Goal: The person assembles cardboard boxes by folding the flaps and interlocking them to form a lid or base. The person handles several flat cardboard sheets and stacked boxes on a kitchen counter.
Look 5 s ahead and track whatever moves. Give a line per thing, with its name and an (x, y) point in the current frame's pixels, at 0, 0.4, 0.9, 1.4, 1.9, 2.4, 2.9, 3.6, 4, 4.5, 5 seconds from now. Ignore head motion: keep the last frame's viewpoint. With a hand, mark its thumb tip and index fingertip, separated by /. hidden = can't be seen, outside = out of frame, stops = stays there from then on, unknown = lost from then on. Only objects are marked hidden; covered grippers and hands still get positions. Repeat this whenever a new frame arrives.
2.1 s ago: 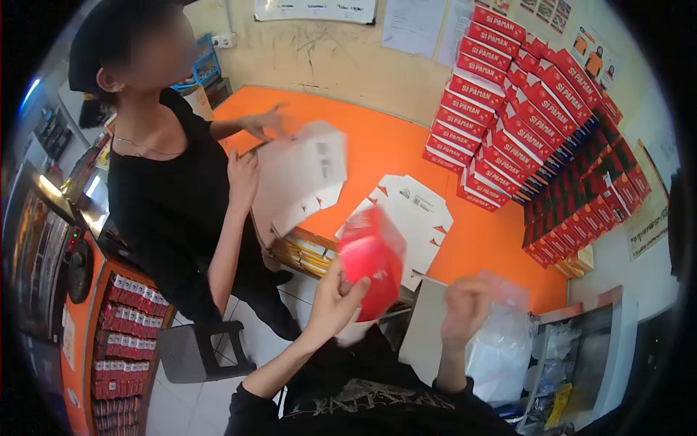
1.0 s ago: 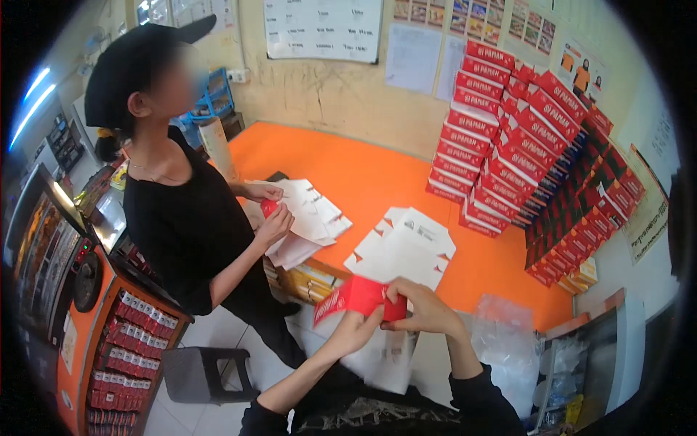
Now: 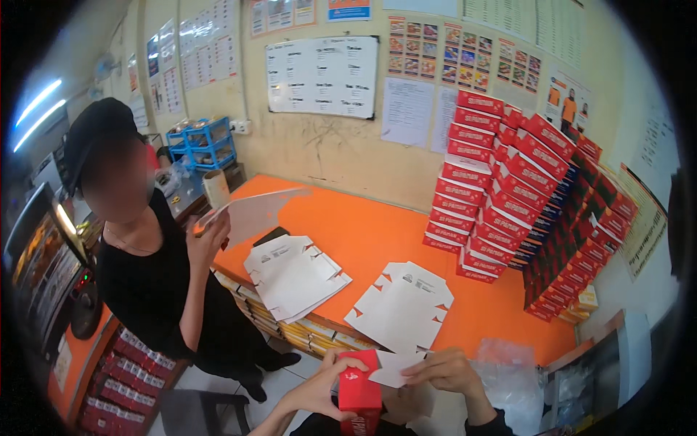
red and white cardboard box: (372, 390) (380, 381) (354, 358) (348, 349) (378, 375) (383, 345) (370, 290) (468, 153) (466, 159) stops
left hand: (360, 412)/(366, 363) (384, 400)/(353, 331) (339, 360)/(358, 354) (338, 357)/(348, 353) (380, 372)/(372, 350) (384, 361)/(362, 333) (341, 313)/(313, 295) (316, 272)/(316, 262) (314, 281)/(305, 265) (360, 333)/(389, 304) (397, 331)/(400, 306)
right hand: (424, 381)/(404, 379) (404, 378)/(394, 372) (381, 382)/(373, 371) (368, 382)/(372, 355) (376, 376)/(380, 353) (379, 388)/(388, 354) (397, 324)/(420, 287) (454, 174)/(448, 158) (426, 353)/(407, 346) (398, 357)/(394, 353) (407, 333)/(405, 327)

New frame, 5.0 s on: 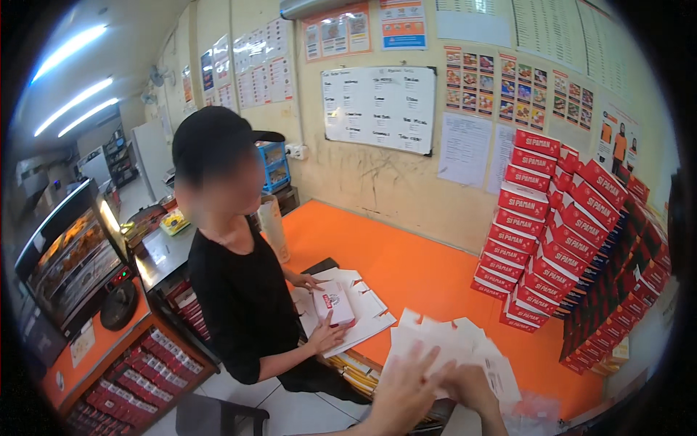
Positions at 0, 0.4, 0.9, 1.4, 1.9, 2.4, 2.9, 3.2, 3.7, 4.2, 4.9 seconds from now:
red and white cardboard box: (452, 354) (429, 419) (410, 414) (404, 381) (400, 400) (375, 429) (424, 389) (418, 425) (398, 421) (372, 366) (374, 384)
left hand: (438, 388)/(447, 365) (405, 425)/(407, 422) (402, 435)/(414, 430) (391, 390)/(364, 365) (415, 393)/(382, 367) outside/(430, 416) (371, 426)/(387, 413) (401, 433)/(406, 426) (414, 423)/(421, 414) (379, 380)/(375, 371) (403, 386)/(400, 379)
right hand: (447, 385)/(446, 379) (456, 409)/(454, 404) (418, 428)/(404, 426) (451, 400)/(464, 389) (412, 411)/(422, 387) (418, 422)/(422, 408) (458, 404)/(451, 401) (441, 413)/(436, 405) (424, 417)/(430, 408) (442, 386)/(445, 381) (422, 396)/(424, 394)

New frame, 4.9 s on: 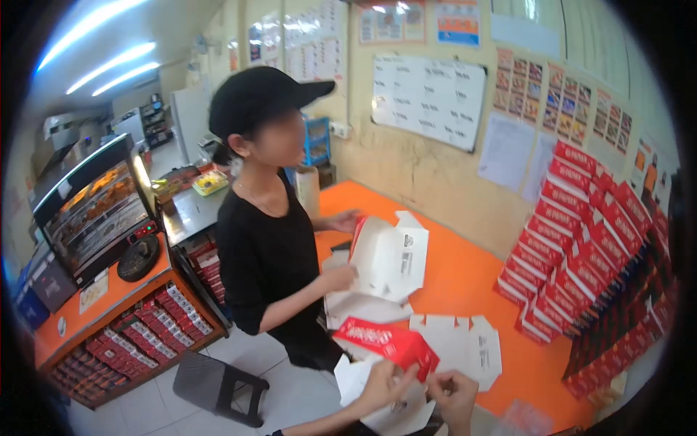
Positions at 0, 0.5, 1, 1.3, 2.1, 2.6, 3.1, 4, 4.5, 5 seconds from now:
red and white cardboard box: (387, 360) (378, 368) (391, 384) (408, 394) (409, 409) (395, 418) (370, 393) (377, 391) (410, 393) (397, 415)
left hand: (413, 368)/(410, 361) (409, 366)/(402, 366) (409, 384)/(408, 370) (405, 425)/(419, 403) (384, 426)/(414, 381) (395, 382)/(392, 350) (343, 358)/(360, 356) (360, 386)/(387, 387) (383, 403)/(388, 390) (403, 417)/(404, 382)
right hand: (429, 380)/(430, 379) (418, 388)/(420, 381) (417, 391)/(425, 386) (436, 401)/(448, 389) (449, 411)/(431, 404) (409, 414)/(400, 397) outside/(391, 415) (392, 415)/(406, 399) (402, 395)/(414, 372) (396, 412)/(410, 388)

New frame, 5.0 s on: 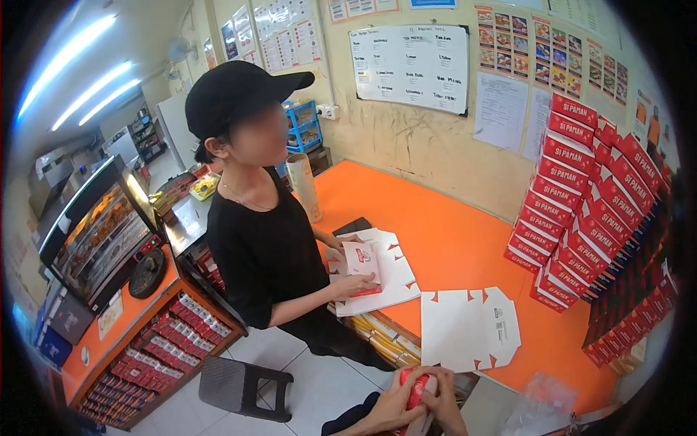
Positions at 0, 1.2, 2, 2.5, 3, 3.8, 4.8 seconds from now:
red and white cardboard box: (416, 401) (478, 278) (572, 134) stops
red and white cardboard box: (469, 328) (469, 328) (467, 322) (467, 333) (473, 328) (469, 312) (448, 395)
left hand: (420, 405)/(420, 368) (448, 287)/(435, 271) (419, 306)/(431, 269) (418, 354)/(457, 302) (463, 389)/(485, 360) (442, 381)/(447, 359) (422, 406)/(437, 399)
right hand: (414, 399)/(427, 372) (512, 307)/(535, 271) (478, 329)/(468, 312) (454, 357)/(452, 354) (456, 364)/(445, 358) (484, 321)/(483, 320) (463, 393)/(464, 387)

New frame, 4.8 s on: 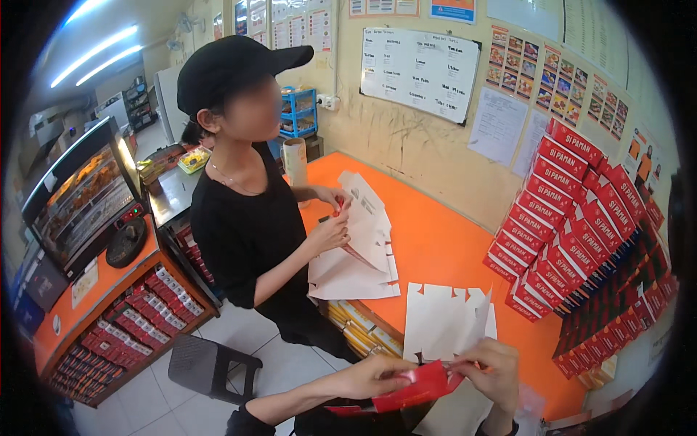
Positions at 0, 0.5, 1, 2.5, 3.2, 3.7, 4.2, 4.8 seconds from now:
red and white cardboard box: (430, 381) (423, 347) (388, 309) (390, 344) (407, 389) (427, 368) (447, 326) (469, 374)
left hand: (407, 391)/(420, 385) (401, 344)/(406, 336) (406, 313)/(399, 296) (417, 374)/(431, 338) (386, 385)/(392, 378) (423, 368)/(428, 363) (454, 343)/(445, 307) (455, 375)/(464, 323)
right hand: (449, 378)/(451, 370) (419, 396)/(420, 386) (441, 336)/(446, 326) (429, 348)/(443, 319) (446, 367)/(438, 362) (454, 366)/(456, 361) (473, 347)/(475, 341) (480, 375)/(497, 365)

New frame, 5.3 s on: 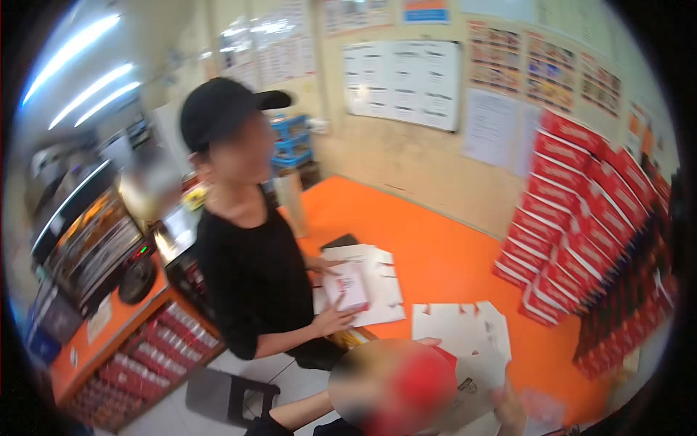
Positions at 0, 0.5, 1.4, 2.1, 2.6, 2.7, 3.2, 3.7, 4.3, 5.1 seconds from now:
red and white cardboard box: (438, 387) (391, 394) (396, 381) (404, 418) (412, 392) (412, 368) (443, 340) (503, 270) stops
red and white cardboard box: (463, 329) (463, 329) (463, 329) (463, 329) (463, 329) (463, 329) (463, 329) (463, 329) (448, 335) (423, 415)
left hand: (407, 411)/(433, 347) (400, 432)/(407, 361) (378, 368)/(407, 369) (413, 414)/(416, 379) (407, 421)/(397, 372) (406, 397)/(374, 360) (412, 350)/(394, 337) (400, 365)/(378, 353) (392, 364)/(375, 348) (390, 424)/(404, 417)
right hand: (476, 399)/(470, 356) (408, 427)/(387, 419) (404, 402)/(411, 378) (409, 411)/(422, 385) outside/(427, 388) (396, 422)/(442, 375) (451, 365)/(481, 330) (484, 284)/(484, 272) (438, 357)/(434, 353) (469, 394)/(476, 380)

